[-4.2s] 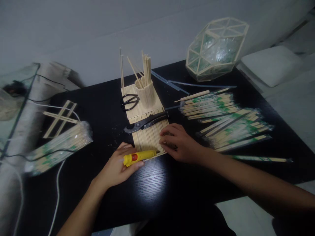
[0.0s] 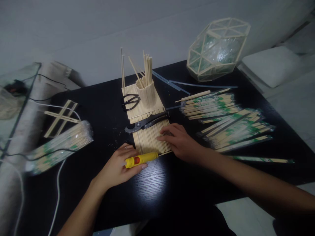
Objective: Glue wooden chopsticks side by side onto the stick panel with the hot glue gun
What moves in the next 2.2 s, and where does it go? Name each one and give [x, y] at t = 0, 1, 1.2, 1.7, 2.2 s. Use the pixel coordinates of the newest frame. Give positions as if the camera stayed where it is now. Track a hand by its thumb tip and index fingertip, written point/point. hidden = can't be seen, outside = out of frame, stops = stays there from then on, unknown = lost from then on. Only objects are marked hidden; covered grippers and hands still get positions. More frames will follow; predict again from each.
yellow hot glue gun: [141, 159] [133, 144] stops
left hand: [146, 163]/[140, 165] [138, 147]/[135, 150] [137, 148]/[137, 146] stops
right hand: [169, 139]/[157, 140] [164, 142]/[159, 143] [164, 144]/[161, 146] stops

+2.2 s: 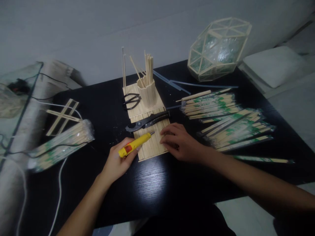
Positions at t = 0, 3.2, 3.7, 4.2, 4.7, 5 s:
yellow hot glue gun: [135, 144] [140, 140] [139, 140] [139, 140] [138, 142] [136, 145]

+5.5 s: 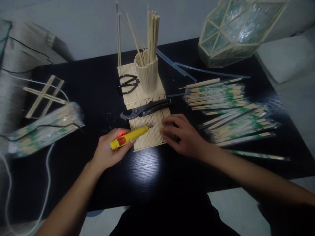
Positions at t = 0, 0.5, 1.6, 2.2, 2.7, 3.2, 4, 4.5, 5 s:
yellow hot glue gun: [129, 137] [129, 142] [135, 146] [136, 147] [137, 146] [136, 144] [136, 139] [135, 139] [137, 143]
left hand: [134, 139]/[132, 136] [135, 146]/[132, 142] [139, 149]/[132, 150] [141, 149]/[133, 152] [141, 148]/[134, 151] [140, 146]/[133, 149] [139, 141]/[131, 147] [141, 142]/[135, 142] [143, 147]/[135, 146]
right hand: [164, 135]/[161, 134] [163, 136]/[161, 137] [163, 142]/[160, 134] [162, 142]/[159, 134] [163, 142]/[160, 134] [163, 142]/[159, 133] [162, 142]/[157, 130] stops

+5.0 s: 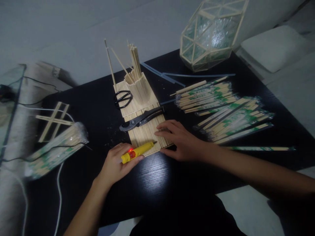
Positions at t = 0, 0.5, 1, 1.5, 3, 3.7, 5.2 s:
yellow hot glue gun: [137, 152] [138, 157] [137, 152] [139, 157] [121, 144] [131, 147] [138, 154]
left hand: [143, 155]/[136, 155] [144, 159]/[136, 160] [142, 155]/[137, 155] [144, 160]/[138, 159] [131, 145]/[128, 148] [137, 150]/[134, 149] [143, 156]/[136, 159]
right hand: [161, 149]/[153, 137] [163, 148]/[154, 136] [164, 147]/[154, 137] [164, 148]/[154, 136] [164, 147]/[159, 141] [163, 148]/[159, 142] [164, 148]/[162, 143]

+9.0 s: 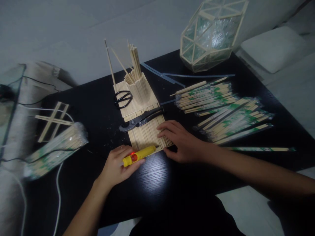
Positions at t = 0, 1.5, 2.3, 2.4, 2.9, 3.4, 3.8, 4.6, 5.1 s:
left hand: [144, 158]/[137, 159] [138, 155]/[136, 157] [140, 156]/[137, 158] [141, 157]/[137, 158] [142, 158]/[137, 160] [142, 158]/[138, 160] [142, 158]/[138, 160] stops
right hand: [165, 148]/[158, 140] [165, 147]/[158, 139] [163, 141]/[158, 137] [163, 141]/[158, 138] [163, 141]/[158, 139] [163, 141]/[158, 139] [164, 143]/[158, 141] [168, 146]/[156, 137] [171, 133]/[166, 129]

